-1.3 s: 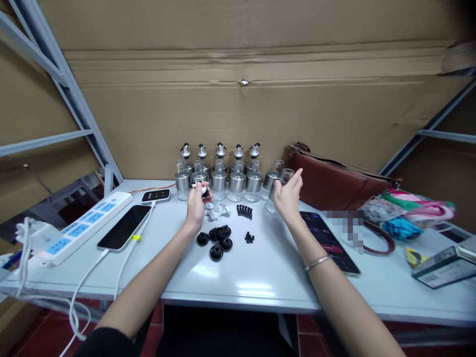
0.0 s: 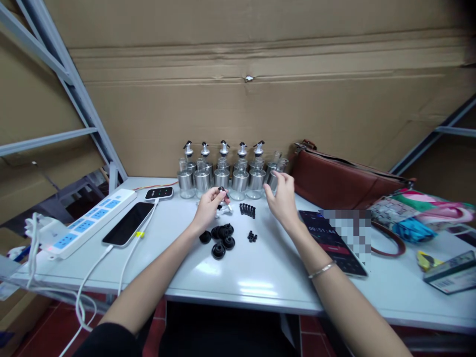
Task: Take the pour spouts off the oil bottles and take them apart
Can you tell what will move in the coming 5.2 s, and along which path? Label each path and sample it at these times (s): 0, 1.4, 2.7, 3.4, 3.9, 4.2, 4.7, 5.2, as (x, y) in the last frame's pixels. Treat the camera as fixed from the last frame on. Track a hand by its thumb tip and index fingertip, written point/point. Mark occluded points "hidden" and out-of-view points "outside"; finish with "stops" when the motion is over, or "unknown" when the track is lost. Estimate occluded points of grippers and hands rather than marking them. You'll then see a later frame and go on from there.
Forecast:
silver pour spout: (221, 193) (229, 210) hidden hidden hidden hidden hidden (226, 204)
black spout lever: hidden hidden (288, 220) (259, 214) (259, 211) (259, 213) (253, 214) hidden
left hand: (227, 191)/(228, 194) (234, 199)/(231, 207) (227, 194)/(227, 205) (223, 197)/(221, 204) (223, 197)/(222, 205) stops
right hand: (266, 185)/(271, 172) (231, 210)/(225, 203) (286, 202)/(281, 203) (269, 216)/(263, 220) (266, 213)/(259, 214) (266, 213)/(260, 218) (258, 215)/(247, 212) (245, 219)/(240, 214)

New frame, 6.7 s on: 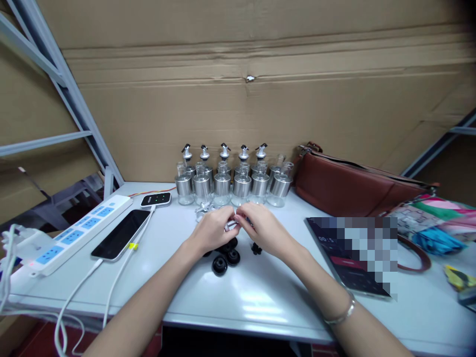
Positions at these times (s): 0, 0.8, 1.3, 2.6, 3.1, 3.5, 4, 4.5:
left hand: (235, 224)/(230, 225) (237, 208)/(237, 214) (243, 211)/(236, 215) (243, 220)/(240, 223) (244, 211)/(236, 216) (244, 222)/(241, 223) (239, 217)/(235, 218) (238, 217)/(233, 216)
right hand: (235, 217)/(239, 224) (239, 210)/(239, 218) (241, 209)/(245, 223) (240, 205)/(250, 225) (241, 208)/(244, 216) (241, 208)/(246, 215) (238, 216)/(246, 218) (242, 226)/(251, 221)

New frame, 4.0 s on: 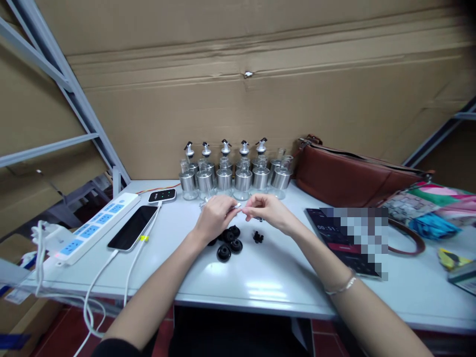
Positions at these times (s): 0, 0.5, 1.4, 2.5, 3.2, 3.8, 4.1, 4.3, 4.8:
silver pour spout: (238, 207) (235, 206) (235, 207) (236, 206) (235, 203) (241, 200) (233, 199) (228, 197) (224, 198)
left hand: (240, 209)/(237, 210) (239, 209)/(235, 209) (240, 209)/(235, 210) (240, 209)/(235, 210) (231, 200)/(227, 198) (250, 207)/(251, 194) (239, 210)/(241, 196) (235, 208)/(237, 194) (231, 208)/(233, 195)
right hand: (239, 208)/(247, 210) (243, 217)/(252, 213) (254, 228)/(260, 228) (247, 234)/(259, 234) (239, 200)/(231, 200) (245, 196)/(249, 197) (236, 199)/(240, 199) (232, 200)/(236, 199) (232, 204)/(232, 201)

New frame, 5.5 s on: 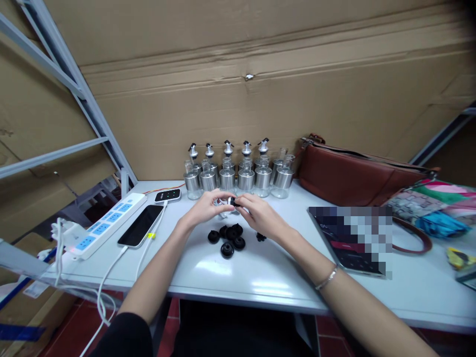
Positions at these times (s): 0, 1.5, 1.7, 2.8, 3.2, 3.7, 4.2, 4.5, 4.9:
silver pour spout: (228, 200) (232, 198) (231, 197) (221, 193) (221, 203) (223, 202) hidden hidden hidden
black ribbed spout stopper: (234, 201) (238, 199) (237, 198) (244, 199) (244, 223) (244, 229) hidden hidden hidden
pile of black stoppers: (229, 239) (229, 239) (229, 239) (229, 239) (229, 239) (229, 239) (229, 239) (220, 237) (213, 238)
left hand: (235, 208)/(237, 198) (239, 206)/(239, 194) (239, 204)/(239, 194) (226, 199)/(226, 191) (222, 206)/(227, 202) (226, 203)/(227, 199) (225, 200)/(226, 197) (217, 192)/(219, 190) (220, 195)/(223, 192)
right hand: (239, 207)/(235, 207) (244, 203)/(239, 200) (246, 203)/(240, 202) (248, 202)/(247, 199) (251, 223)/(242, 223) (243, 230)/(241, 227) (233, 227)/(236, 225) (210, 247)/(214, 227) (208, 244)/(208, 237)

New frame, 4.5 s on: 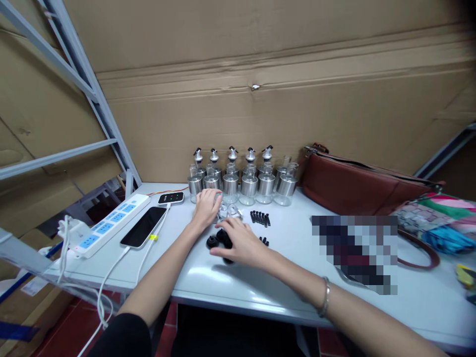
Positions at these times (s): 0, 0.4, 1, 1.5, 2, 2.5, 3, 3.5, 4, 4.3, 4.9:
glass oil bottle with steel sleeve: (266, 172) (266, 172) (266, 172) (265, 173) (278, 139) (225, 198) (229, 201) (231, 199) (221, 193) (221, 193) (270, 179)
silver pour spout: (267, 154) (267, 154) (267, 154) (267, 154) (305, 104) (227, 170) (237, 176) (239, 163) (240, 178) (240, 179) (291, 156)
black spout lever: (269, 148) (269, 148) (269, 148) (268, 149) (311, 94) (225, 160) (241, 166) (241, 153) (234, 179) (235, 181) (286, 156)
left hand: (220, 198)/(222, 196) (223, 200)/(225, 198) (224, 199)/(225, 193) (226, 201)/(226, 194) (230, 198)/(225, 182) (243, 207)/(229, 187) (243, 214)/(230, 195) (240, 214)/(229, 196) (235, 204)/(221, 189) (234, 204)/(221, 187) (233, 204)/(230, 189)
right hand: (211, 253)/(215, 232) (209, 249)/(210, 242) (235, 193)/(234, 187) (262, 159)/(266, 156) (296, 110)/(305, 95) (229, 180)/(226, 161) (229, 183)/(230, 173) (245, 157)/(234, 168) (226, 184)/(234, 177) (230, 181)/(228, 176) (275, 161)/(278, 159)

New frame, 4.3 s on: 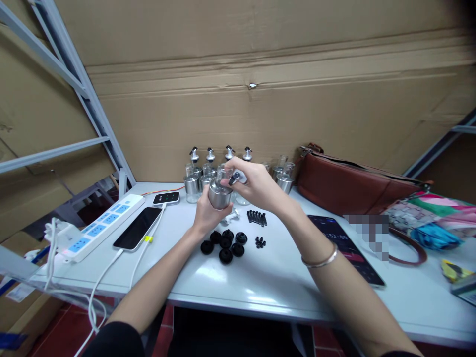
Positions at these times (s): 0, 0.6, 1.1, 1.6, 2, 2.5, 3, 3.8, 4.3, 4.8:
glass oil bottle with steel sleeve: (219, 192) (268, 177) (264, 172) stops
silver pour spout: (237, 178) (289, 155) (275, 165) (274, 169) (274, 162) (243, 211) (244, 214) (238, 219) (238, 217) (234, 214)
black spout lever: (233, 179) (283, 155) (272, 165) (271, 168) (275, 158) (245, 206) (244, 212) hidden hidden (252, 202)
left hand: (232, 203)/(218, 186) (230, 203)/(227, 188) (230, 203)/(228, 189) (228, 202)/(229, 190) (230, 203)/(230, 192) (245, 222)/(244, 202) (241, 219)/(247, 211) (241, 219)/(240, 217) (244, 217)/(243, 215) (242, 212)/(239, 212)
right hand: (228, 180)/(225, 175) (273, 160)/(276, 158) (269, 170)/(267, 166) (271, 174)/(265, 169) (257, 159)/(260, 163) (232, 209)/(236, 220) (238, 214)/(243, 213) (238, 209)/(242, 219) (242, 208)/(239, 217) (247, 204)/(244, 207)

